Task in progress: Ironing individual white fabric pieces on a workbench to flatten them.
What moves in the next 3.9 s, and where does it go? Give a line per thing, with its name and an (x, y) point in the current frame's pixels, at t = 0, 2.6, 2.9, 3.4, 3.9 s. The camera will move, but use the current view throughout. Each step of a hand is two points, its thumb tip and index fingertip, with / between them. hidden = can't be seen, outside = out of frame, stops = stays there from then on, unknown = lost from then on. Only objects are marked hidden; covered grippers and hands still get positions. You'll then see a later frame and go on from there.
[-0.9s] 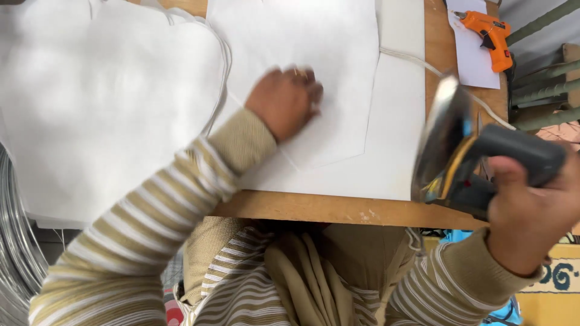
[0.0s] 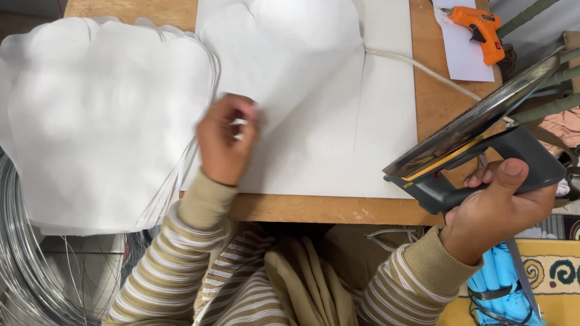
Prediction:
grey and steel clothes iron: (476, 149) (449, 142) (446, 141) (443, 140) (456, 132)
white petal-shaped fabric piece: (276, 63) hidden (91, 107) (104, 120) (104, 120)
white petal-shaped fabric piece: (326, 122) (326, 122) (326, 122) (326, 122) (293, 85)
right hand: (516, 159)/(507, 161) (496, 145)/(485, 168) (494, 149)/(484, 168) (494, 150)/(487, 165) (497, 137)/(491, 146)

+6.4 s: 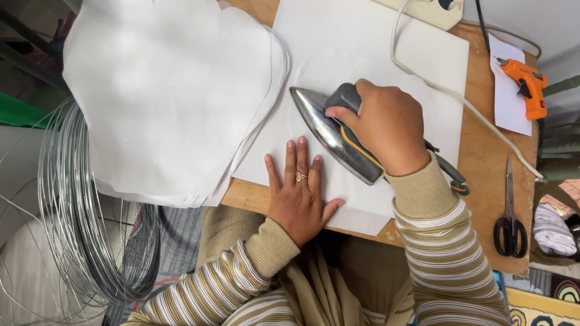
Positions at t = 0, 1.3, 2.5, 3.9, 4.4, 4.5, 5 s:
grey and steel clothes iron: (343, 129) (380, 111) (351, 104) (349, 123) (348, 110) (349, 105) (338, 110)
left hand: (346, 199)/(318, 155) (322, 161)/(302, 120) (331, 176)/(316, 129) (341, 211)/(334, 166) (342, 210)/(335, 160) (342, 211)/(334, 160) (341, 212)/(326, 169)
right hand: (328, 112)/(368, 109) (366, 86)/(401, 93) (341, 70)/(381, 81) (346, 101)/(372, 95) (336, 82)/(376, 90) (338, 75)/(377, 85) (326, 79)/(364, 85)

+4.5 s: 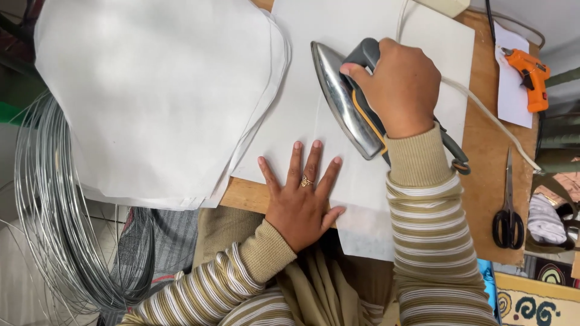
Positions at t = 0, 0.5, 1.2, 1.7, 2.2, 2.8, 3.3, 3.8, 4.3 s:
grey and steel clothes iron: (355, 98) (344, 104) (360, 79) (385, 142) (378, 115) (374, 122) (392, 122) (376, 118) (408, 111)
left hand: (348, 209)/(340, 157) (347, 211)/(331, 167) (347, 212)/(331, 169) (339, 207)/(339, 160) (341, 204)/(335, 159) (348, 206)/(333, 155) stops
right hand: (344, 65)/(386, 77) (332, 70)/(372, 77) (354, 38)/(389, 43) (370, 130)/(419, 128) (374, 96)/(400, 86) (362, 113)/(404, 110) (379, 106)/(421, 106) (362, 109)/(406, 106) (398, 92)/(445, 96)

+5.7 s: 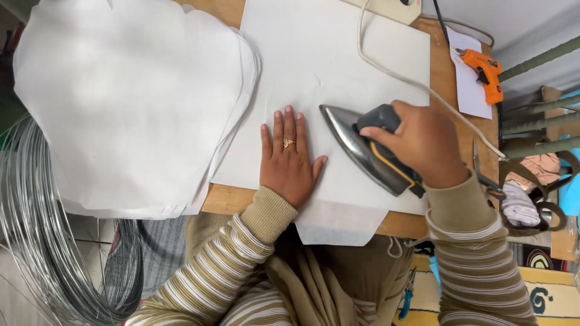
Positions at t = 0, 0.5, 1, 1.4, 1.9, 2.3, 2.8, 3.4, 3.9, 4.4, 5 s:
grey and steel clothes iron: (373, 148) (387, 118) (408, 131) (375, 132) (376, 128) (379, 121) (386, 117) (409, 125) (446, 143) (418, 131) (491, 169)
left hand: (327, 157)/(299, 116) (329, 159)/(299, 115) (334, 138)/(315, 98) (325, 136)/(306, 98) (326, 136)/(308, 95) (346, 147)/(309, 95) (346, 146)/(310, 94) (347, 147)/(311, 94) (365, 145)/(358, 102) (364, 144)/(355, 102) (342, 113)/(332, 98)
right hand: (368, 132)/(394, 121) (382, 98)/(410, 90) (399, 106)/(428, 118) (371, 114)/(397, 106) (383, 100)/(395, 89) (380, 91)/(396, 81) (387, 85)/(408, 75) (414, 96)/(434, 82) (454, 113)/(467, 106) (424, 101)/(443, 89) (508, 137)/(529, 129)

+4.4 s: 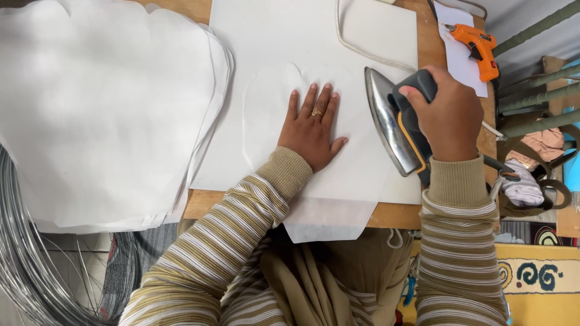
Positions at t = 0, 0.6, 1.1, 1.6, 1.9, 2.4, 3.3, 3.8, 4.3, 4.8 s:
grey and steel clothes iron: (401, 120) (480, 155) (500, 158) (417, 136) (338, 126) (346, 115) (381, 112) (415, 122) (304, 113) (328, 103)
white petal-shaped fabric piece: (319, 151) (320, 146) (315, 141) (312, 133) stops
left hand: (347, 137)/(335, 93) (322, 106)/(311, 91) (335, 150)/(308, 98) (289, 128)/(281, 88) (291, 122)/(277, 80) (295, 119)/(278, 79) (296, 120)/(279, 79) (297, 121)/(279, 79) (252, 108)/(250, 69) (278, 114)/(263, 75)
right hand: (405, 87)/(425, 73) (496, 120)/(518, 110) (523, 132)/(542, 120) (425, 104)/(442, 86) (336, 94)/(354, 77) (344, 82)/(365, 62) (381, 81)/(404, 63) (417, 90)/(438, 78) (301, 83)/(314, 63) (321, 71)/(341, 52)

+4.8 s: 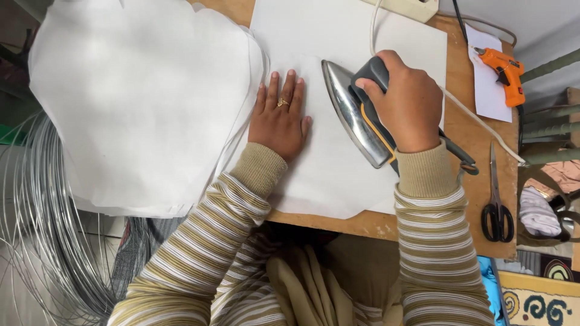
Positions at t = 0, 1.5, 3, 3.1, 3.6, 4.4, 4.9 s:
grey and steel clothes iron: (362, 111) (387, 138) (454, 146) (440, 133) (374, 118) (427, 128) (429, 143)
white petal-shaped fabric piece: (337, 140) (337, 140) (337, 140) (337, 140) (337, 140) (337, 140) (340, 108)
left hand: (310, 117)/(299, 78) (311, 119)/(302, 80) (313, 118)/(302, 78) (313, 118)/(302, 79) (310, 118)/(301, 81) (314, 117)/(304, 78) (319, 62)/(316, 40)
right hand: (360, 79)/(382, 63) (387, 109)/(405, 95) (456, 116)/(480, 104) (444, 105)/(466, 93) (375, 93)/(392, 71) (433, 99)/(454, 87) (429, 126)/(447, 111)

